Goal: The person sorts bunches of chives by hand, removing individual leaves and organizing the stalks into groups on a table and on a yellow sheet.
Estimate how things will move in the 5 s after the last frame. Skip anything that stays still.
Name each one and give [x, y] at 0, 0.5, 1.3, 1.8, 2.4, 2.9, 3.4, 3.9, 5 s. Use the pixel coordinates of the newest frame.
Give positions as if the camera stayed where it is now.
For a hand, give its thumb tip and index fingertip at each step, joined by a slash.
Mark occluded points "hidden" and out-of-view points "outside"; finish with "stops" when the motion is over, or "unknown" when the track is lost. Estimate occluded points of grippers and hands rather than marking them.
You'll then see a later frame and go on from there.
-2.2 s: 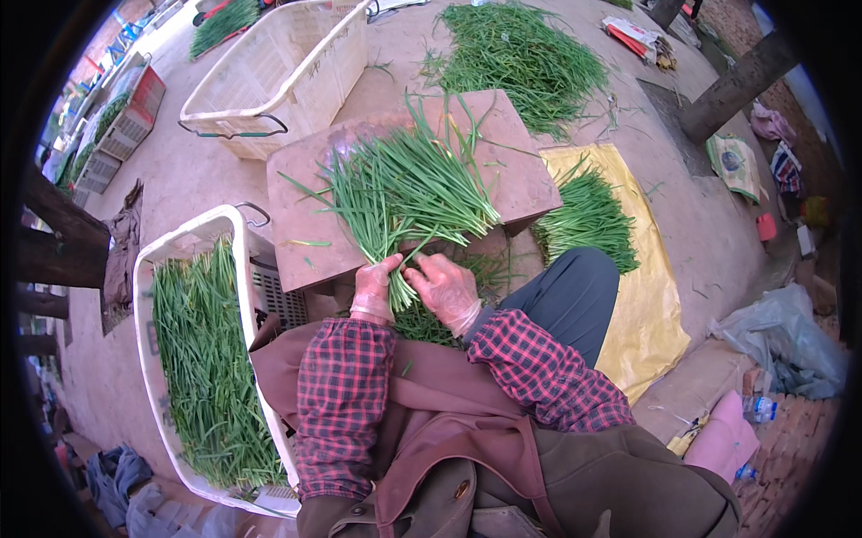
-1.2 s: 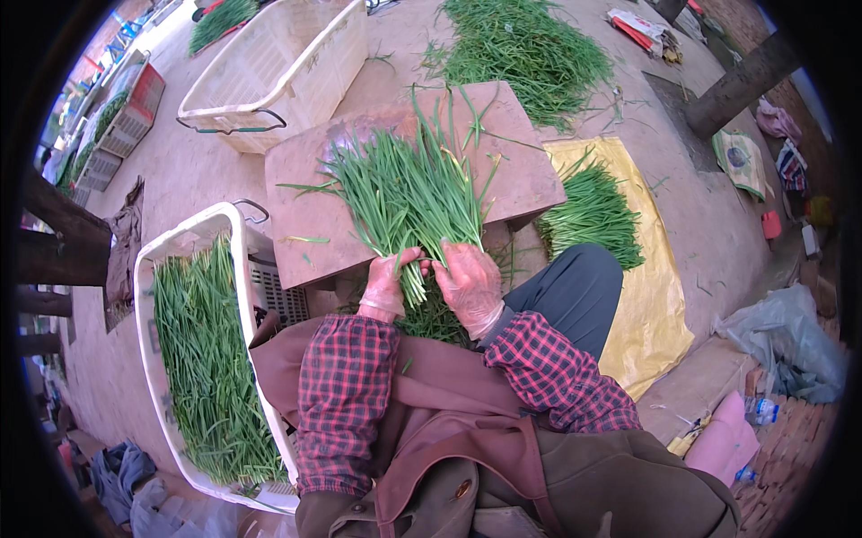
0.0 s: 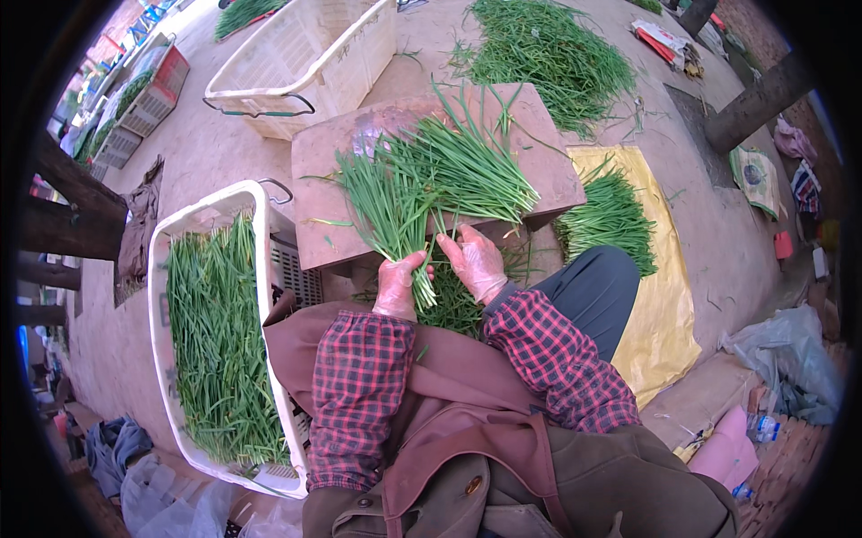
bunch of green chives: [392, 213] [400, 202] [415, 195] [406, 211] [401, 211] [339, 229] [416, 190] [341, 147] [317, 253]
left hand: [421, 253]/[423, 252] [421, 251]/[416, 242] [430, 259]/[412, 246] [435, 253]/[429, 247] [429, 255]/[432, 256] [378, 292]/[378, 275] [436, 295]/[422, 265] [380, 184]/[347, 148] [272, 217]/[279, 216]
right hand: [446, 239]/[460, 231] [411, 248]/[421, 256] [420, 247]/[435, 250] [453, 250]/[457, 258] [461, 226]/[470, 186] [470, 207]/[486, 165] [397, 252]/[386, 227] [348, 194]/[338, 164] [420, 261]/[404, 246]

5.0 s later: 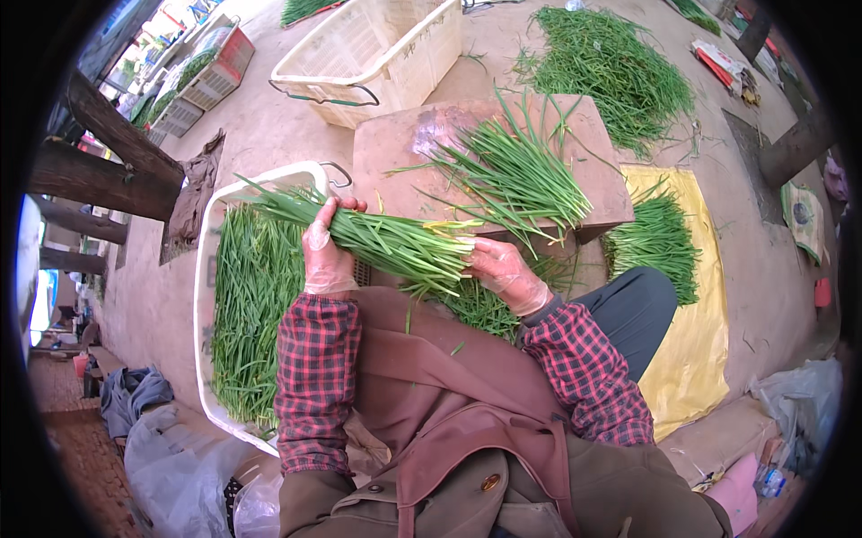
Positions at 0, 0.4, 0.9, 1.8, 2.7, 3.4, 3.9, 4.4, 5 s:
bunch of green chives: [370, 237] [380, 255] [363, 260] [367, 252] [372, 251] [369, 242] [355, 228] [348, 233] [358, 240]
left hand: [331, 198]/[338, 198] [345, 218]/[360, 223] [320, 222]/[337, 227] [325, 218]/[338, 220] [328, 223]/[340, 223] [322, 219]/[335, 221] [309, 221]/[320, 222] [307, 223]/[319, 220] [322, 219]/[339, 215]
right hand: [467, 257]/[454, 242] [462, 249]/[458, 252] [524, 234]/[518, 238] [488, 274]/[494, 239] [460, 276]/[461, 267] [465, 257]/[467, 257] [444, 281]/[438, 263] [497, 281]/[496, 251] [486, 260]/[472, 261]

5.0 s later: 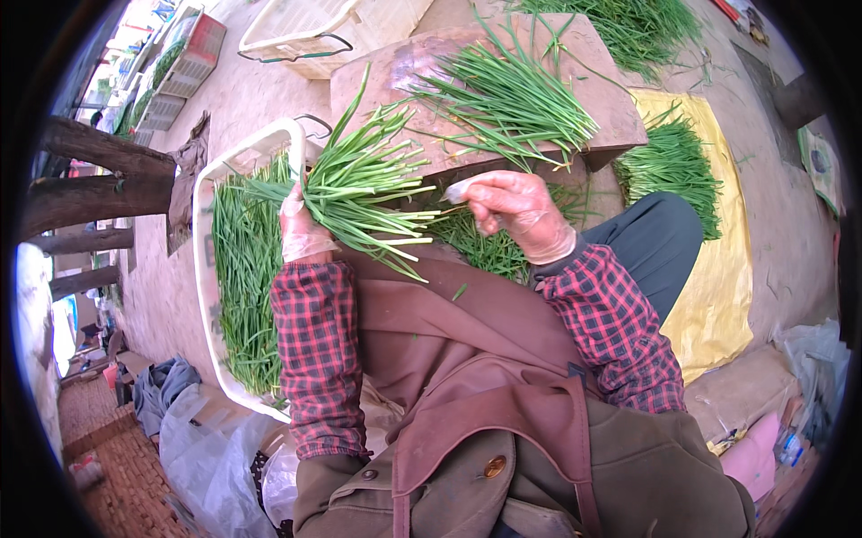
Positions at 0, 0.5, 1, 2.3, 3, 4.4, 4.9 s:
bunch of green chives: [343, 188] [354, 191] [351, 183] [341, 210] [343, 207] [359, 200] [359, 205]
left hand: [302, 173]/[320, 166] [306, 169]/[324, 162] [307, 165]/[329, 158] [282, 159]/[304, 166] [278, 160]/[295, 168] [313, 150]/[327, 153] [308, 151]/[322, 153]
right hand: [476, 190]/[461, 193] [448, 190]/[437, 183] [415, 239]/[394, 214] [389, 218]/[386, 192] [438, 183]/[433, 189] [411, 194]/[408, 197] [431, 173]/[422, 179]

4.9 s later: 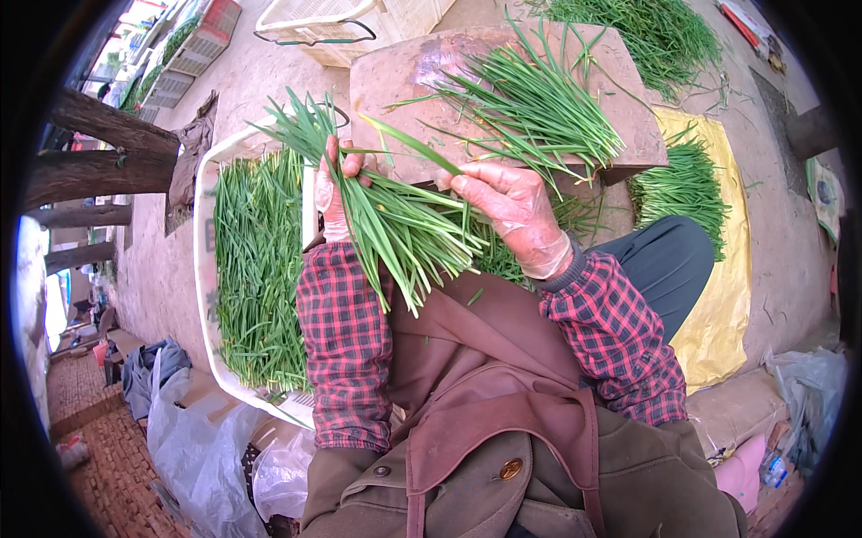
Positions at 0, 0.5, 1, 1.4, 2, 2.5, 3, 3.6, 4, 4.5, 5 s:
bunch of green chives: [377, 204] [362, 203] [365, 199] [366, 198] [367, 206] [372, 184] [384, 180] [381, 186] [373, 184] [370, 181] [350, 180]
left hand: [326, 143]/[342, 147] [296, 152]/[312, 152] [303, 150]/[320, 152] [289, 151]/[306, 151] [296, 151]/[316, 155] [334, 138]/[356, 139] [370, 134]/[390, 140] [343, 138]/[357, 141] [327, 145]/[343, 146] [320, 148]/[336, 148] [306, 142]/[323, 142]
right hand: [462, 180]/[451, 184] [503, 250]/[493, 222] [418, 222]/[419, 209] [552, 232]/[552, 223] [432, 247]/[432, 218] [441, 208]/[438, 194] [426, 144]/[422, 146] [534, 194]/[535, 190] [457, 236]/[457, 233] [451, 218]/[451, 201] [499, 231]/[515, 182]

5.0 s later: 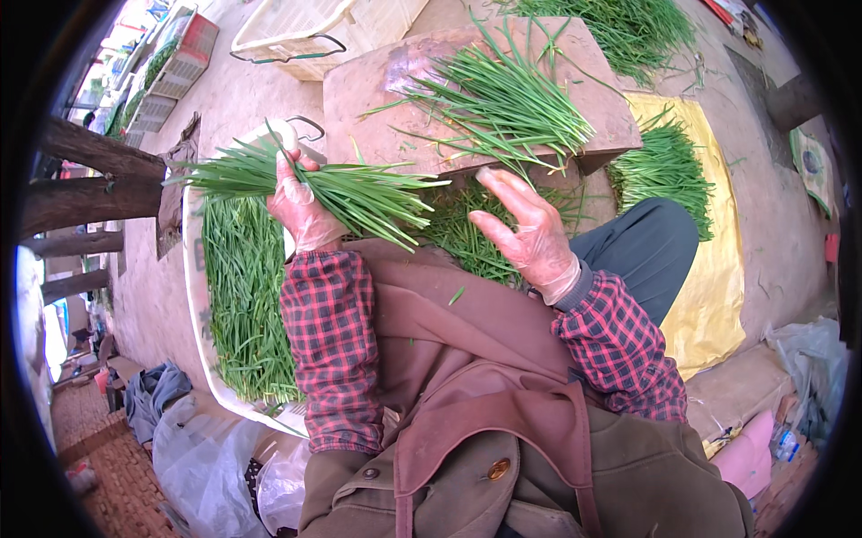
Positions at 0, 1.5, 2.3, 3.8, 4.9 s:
bunch of green chives: [330, 186] [563, 126] [485, 164] [403, 179] [416, 170]
left hand: [286, 152]/[303, 151] [422, 271]/[428, 260] [443, 225]/[463, 219] [425, 240]/[439, 230] [443, 245]/[449, 240]
right hand: [475, 225]/[488, 176] [555, 112]/[531, 101] [483, 159]/[445, 155] [468, 225]/[463, 221] [485, 158]/[482, 144]

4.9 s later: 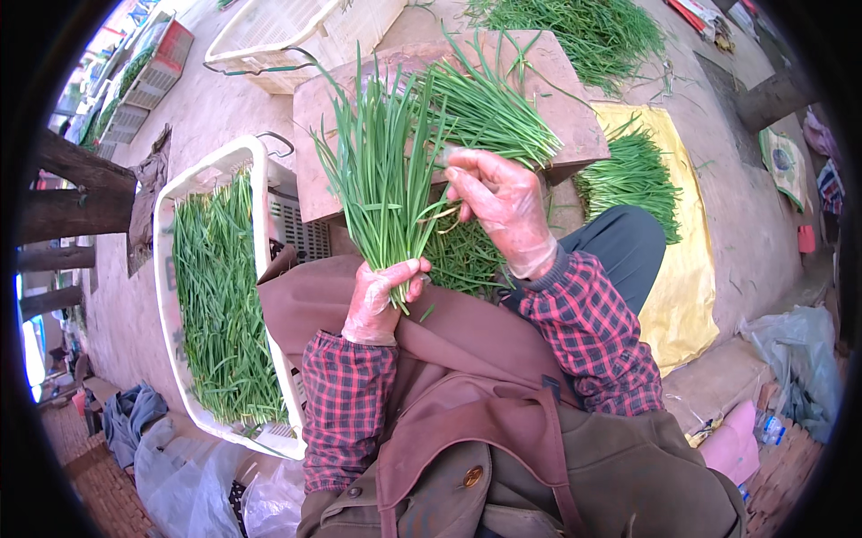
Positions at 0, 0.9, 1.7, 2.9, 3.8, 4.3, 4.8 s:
bunch of green chives: [384, 188] [382, 194] [400, 181] [398, 193] [386, 192] [403, 206] [330, 188]
left hand: [413, 263]/[418, 258] [409, 267]/[416, 256] [427, 257]/[415, 248] [413, 251]/[417, 249] [412, 249]/[418, 241] [425, 284]/[425, 261] [264, 244]/[275, 201]
right hand: [454, 176]/[449, 161] [475, 142]/[473, 153] [421, 205]/[423, 190] [494, 141]/[487, 144] [452, 223]/[444, 221] [420, 242]/[418, 251] [439, 285]/[427, 280]

